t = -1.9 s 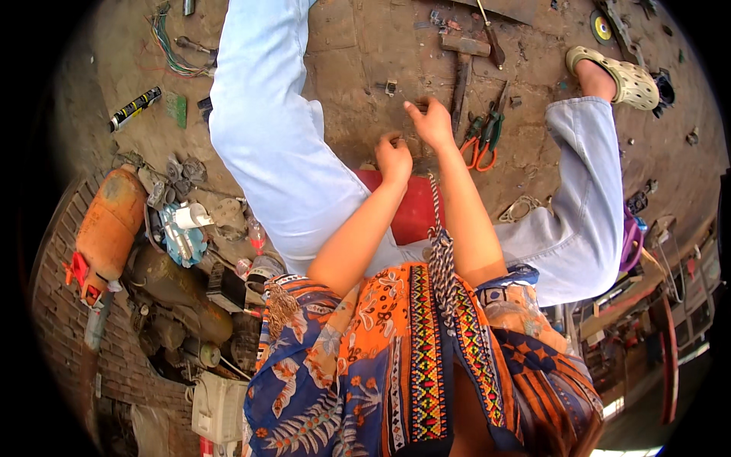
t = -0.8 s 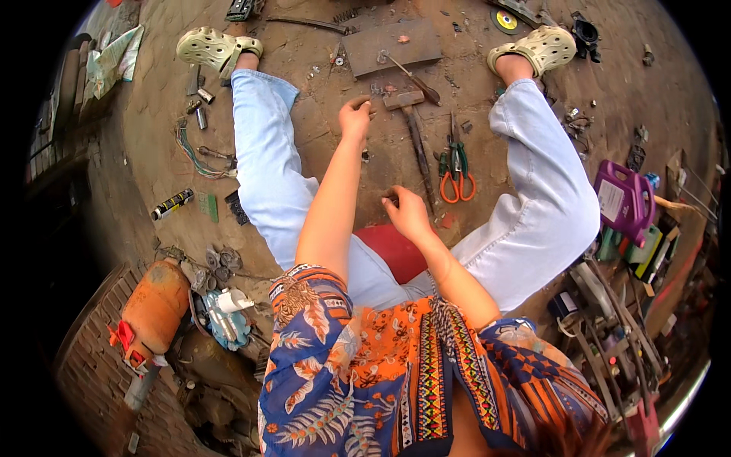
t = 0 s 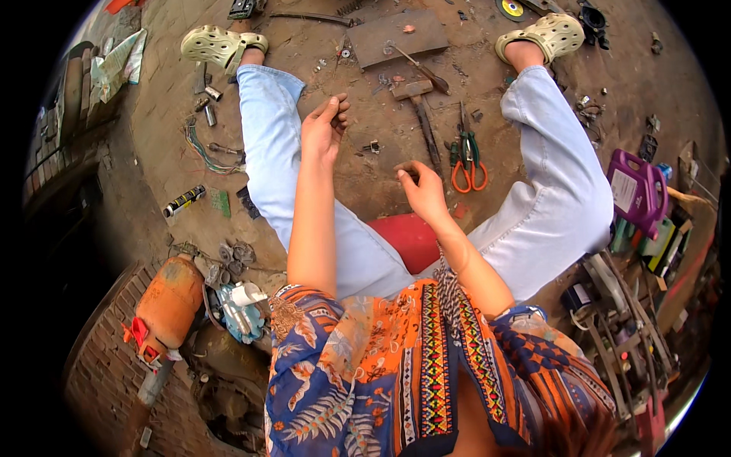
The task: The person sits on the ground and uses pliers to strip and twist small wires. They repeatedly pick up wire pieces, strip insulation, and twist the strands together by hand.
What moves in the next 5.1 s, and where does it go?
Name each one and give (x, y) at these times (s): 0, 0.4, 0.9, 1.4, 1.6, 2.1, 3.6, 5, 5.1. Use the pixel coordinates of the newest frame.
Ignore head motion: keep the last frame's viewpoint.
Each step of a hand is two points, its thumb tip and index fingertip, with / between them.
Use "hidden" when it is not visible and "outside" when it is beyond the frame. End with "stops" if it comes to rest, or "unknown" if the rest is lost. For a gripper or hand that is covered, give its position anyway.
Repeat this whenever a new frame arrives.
thin copper wire: hidden (350, 153) (344, 178) (337, 200) (377, 220) (321, 214) (295, 233) (499, 245) (478, 245)
left hand: (335, 98)/(343, 95) (340, 147)/(351, 140) (337, 184)/(349, 171) (332, 207)/(341, 192) (372, 230)/(381, 215) (328, 225)/(339, 209) (351, 279)/(369, 265) (422, 293)/(425, 281) (421, 293)/(423, 282)
right hand: (402, 172)/(400, 170) (393, 195)/(395, 184) (394, 231)/(397, 228) (392, 235)/(393, 233) (391, 244)/(392, 235) (417, 286)/(413, 278) (417, 296)/(411, 293) (451, 286)/(444, 275) (442, 287)/(438, 277)

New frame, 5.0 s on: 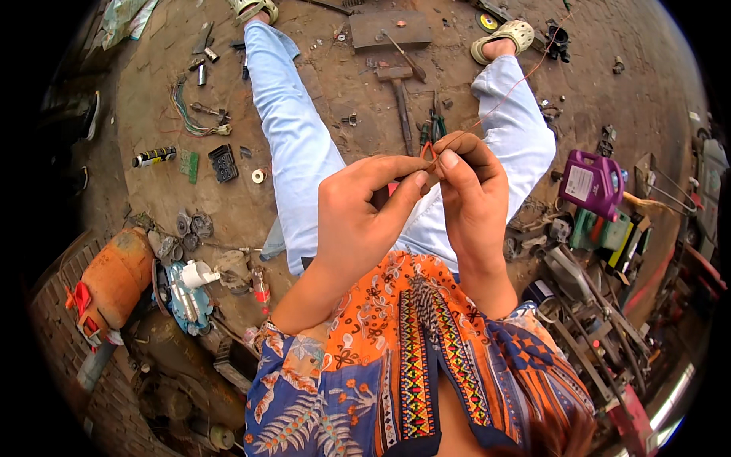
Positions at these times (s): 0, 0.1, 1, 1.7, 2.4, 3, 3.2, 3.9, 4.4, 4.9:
thin copper wire: (484, 117) (467, 121) (473, 132) (482, 123) (456, 129) (437, 138) (435, 144) (444, 143) (451, 141) (463, 133)
left hand: (415, 177)/(417, 167) (413, 179)/(415, 170) (409, 187)/(420, 185) (403, 185)/(415, 190) (404, 186)/(410, 193) (406, 188)/(409, 197) (407, 191)/(407, 198) (404, 189)/(404, 182) (406, 193)/(403, 187) (405, 193)/(411, 188)
right hand: (445, 157)/(437, 151) (437, 162)/(431, 156) (435, 164)/(422, 154) (446, 159)/(440, 151) (420, 175)/(414, 168) (418, 173)/(413, 171) (422, 169)/(418, 167) (429, 159)/(425, 159) (448, 151)/(441, 141) (446, 152)/(440, 142)

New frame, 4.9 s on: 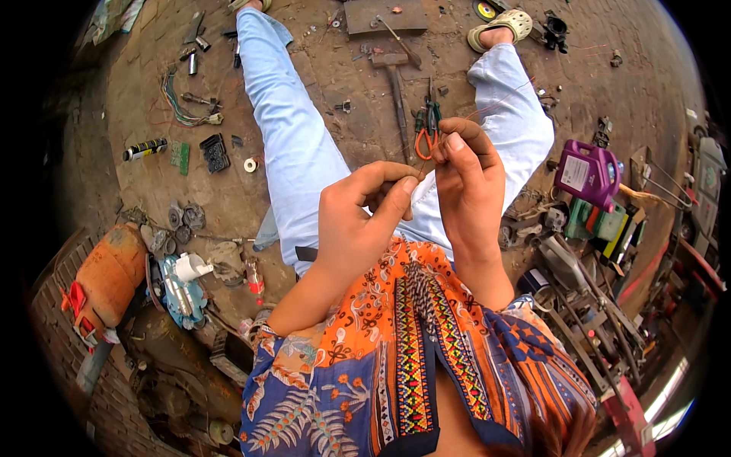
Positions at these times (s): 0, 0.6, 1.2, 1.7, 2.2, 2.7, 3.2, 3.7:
thin copper wire: (468, 121) (480, 118) (475, 129) (476, 125) (481, 122) (494, 127) (482, 132) (477, 126)
left hand: (408, 182)/(414, 176) (408, 179)/(405, 184) (415, 193)/(414, 192) (410, 183)/(411, 179) (420, 186)/(423, 177) (416, 202)/(419, 190) (406, 192)/(408, 177) (409, 191)/(410, 178)
right hand: (451, 140)/(445, 130) (425, 156)/(418, 150) (477, 134)/(468, 125) (436, 165)/(430, 156) (450, 155)/(444, 150) (514, 121)/(503, 112) (438, 161)/(433, 153) (433, 168)/(428, 162)

